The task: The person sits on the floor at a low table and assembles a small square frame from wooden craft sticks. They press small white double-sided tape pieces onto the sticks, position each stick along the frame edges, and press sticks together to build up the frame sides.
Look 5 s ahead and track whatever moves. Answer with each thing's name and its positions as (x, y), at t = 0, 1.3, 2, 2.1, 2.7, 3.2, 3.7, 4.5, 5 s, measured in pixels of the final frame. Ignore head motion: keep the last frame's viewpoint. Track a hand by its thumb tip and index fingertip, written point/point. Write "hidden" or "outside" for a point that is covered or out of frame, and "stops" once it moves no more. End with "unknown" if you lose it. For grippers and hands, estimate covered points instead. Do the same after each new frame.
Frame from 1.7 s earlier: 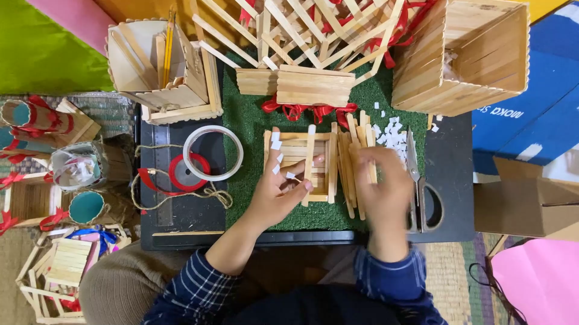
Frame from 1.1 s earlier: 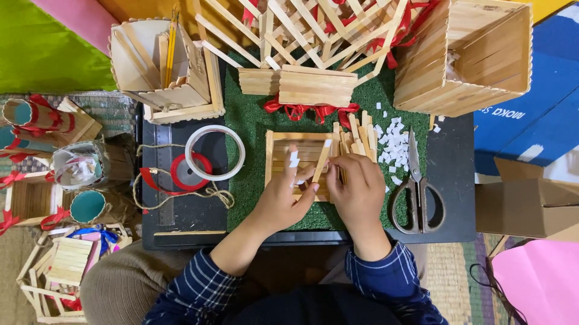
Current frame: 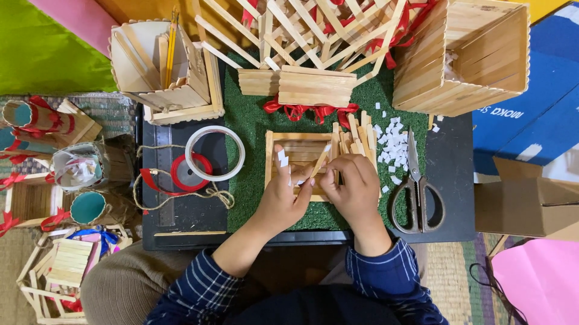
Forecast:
wooden craft stick: (320, 162) (306, 158) (311, 155) (315, 155) (323, 157) (335, 165) (285, 176) (293, 189) (294, 188)
left hand: (308, 183)/(273, 144) (312, 177)/(264, 131) (311, 179)/(262, 133) (313, 182)/(258, 132) (311, 181)/(263, 129) (308, 182)/(263, 128) (299, 171)/(249, 132) (303, 178)/(272, 147) (304, 177)/(273, 146)
right hand: (333, 165)/(329, 168) (460, 145)/(433, 159) (435, 128)/(438, 117) (436, 130)/(433, 120) (432, 127)/(440, 121) (354, 158)/(364, 139) (328, 161)/(325, 147) (323, 162)/(320, 157) (324, 163)/(322, 158)

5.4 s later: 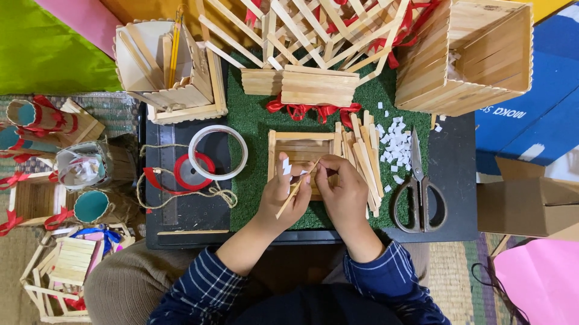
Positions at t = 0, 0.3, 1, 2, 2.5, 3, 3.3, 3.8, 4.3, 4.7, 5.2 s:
left hand: (305, 179)/(280, 148) (305, 175)/(280, 144) (308, 172)/(288, 141) (307, 176)/(290, 152) (302, 172)/(282, 147) (299, 168)/(278, 145) (300, 171)/(282, 148) stops

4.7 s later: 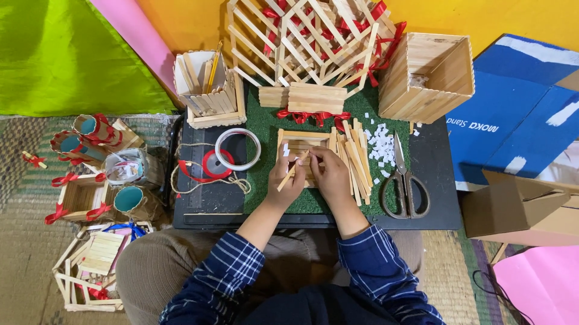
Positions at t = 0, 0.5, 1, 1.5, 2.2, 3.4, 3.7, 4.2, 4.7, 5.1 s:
wooden craft stick: (292, 172) (294, 171) (295, 170) (292, 172) (299, 174) (292, 136) (292, 136) (296, 135) stops
left hand: (298, 162)/(284, 139) (301, 162)/(286, 139) (303, 164)/(282, 139) (304, 168)/(282, 138) (313, 190)/(307, 149) (268, 138)/(264, 107) (271, 137)/(267, 108) (281, 139)/(275, 107) stops
right hand: (313, 155)/(310, 152) (315, 154)/(313, 152) (347, 150)/(347, 149) (379, 159)/(377, 150) (309, 195)/(313, 191) (313, 139)/(308, 140) (313, 138)/(306, 139) (337, 133)/(331, 126) (329, 138)/(325, 135) (330, 138)/(325, 135)

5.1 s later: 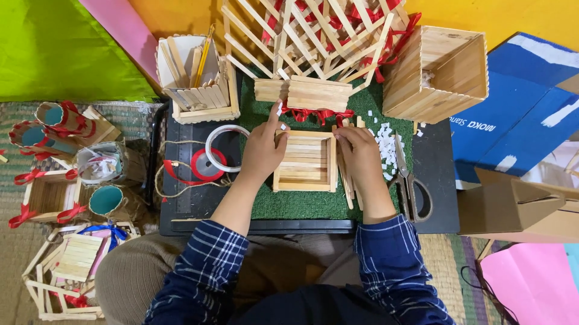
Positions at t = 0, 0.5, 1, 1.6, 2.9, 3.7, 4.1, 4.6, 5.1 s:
wooden craft stick: hidden hidden hidden hidden (287, 166) (294, 167) (296, 163) (281, 159) (276, 156)
left hand: (285, 134)/(279, 100) (285, 136)/(279, 100) (281, 128)/(263, 95) (269, 126)/(262, 97) (296, 164)/(294, 123) (293, 166)/(305, 122) (293, 160)/(305, 121) (289, 154)/(290, 118) (297, 150)/(284, 115)
right hand: (339, 136)/(334, 132) (345, 139)/(333, 137) (341, 138)/(334, 133) (363, 170)/(365, 161) (318, 148)/(312, 141) (320, 150)/(317, 149) (318, 149)/(313, 152) (324, 149)/(319, 145) (320, 149)/(311, 149)

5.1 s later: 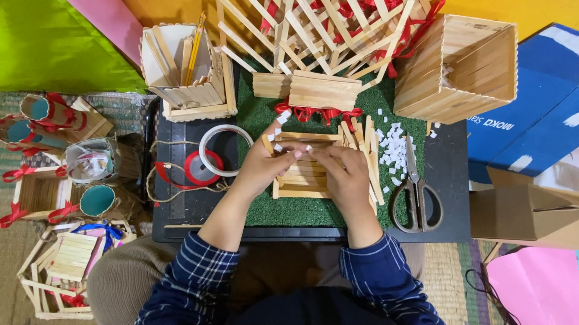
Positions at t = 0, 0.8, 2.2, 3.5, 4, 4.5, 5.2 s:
wooden craft stick: (273, 161) hidden (285, 161) (272, 154) hidden hidden (320, 160)
left hand: (297, 155)/(284, 113) (294, 162)/(319, 138) (299, 161)/(256, 110) (291, 154)/(258, 102) (313, 177)/(331, 136) (305, 170)/(305, 120) (311, 169)/(265, 107)
right hand: (323, 155)/(313, 155) (331, 163)/(329, 165) (326, 166)/(326, 167) (307, 176)/(314, 162) (316, 169)/(316, 167) (344, 174)/(338, 174) (365, 160)/(393, 139)

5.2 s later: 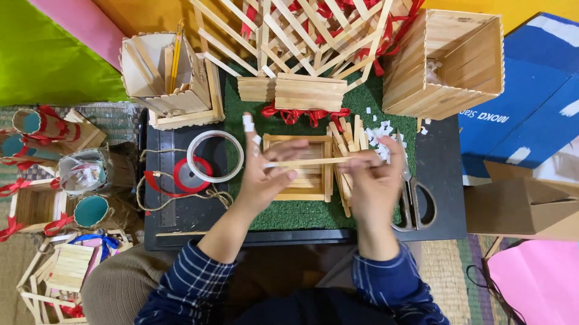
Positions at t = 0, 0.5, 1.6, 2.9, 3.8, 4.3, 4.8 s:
wooden craft stick: (308, 162) (277, 163) (280, 173) (276, 158) (280, 144) stops
left hand: (298, 172)/(250, 112) (294, 160)/(253, 122) (300, 168)/(268, 122) (295, 165)/(275, 119) (289, 156)/(265, 119) (288, 154)/(257, 119) (285, 152)/(256, 118)
right hand: (353, 160)/(380, 138) (320, 163)/(318, 166) (318, 163)/(322, 166) (308, 165)/(309, 159) (296, 177)/(294, 172) stops

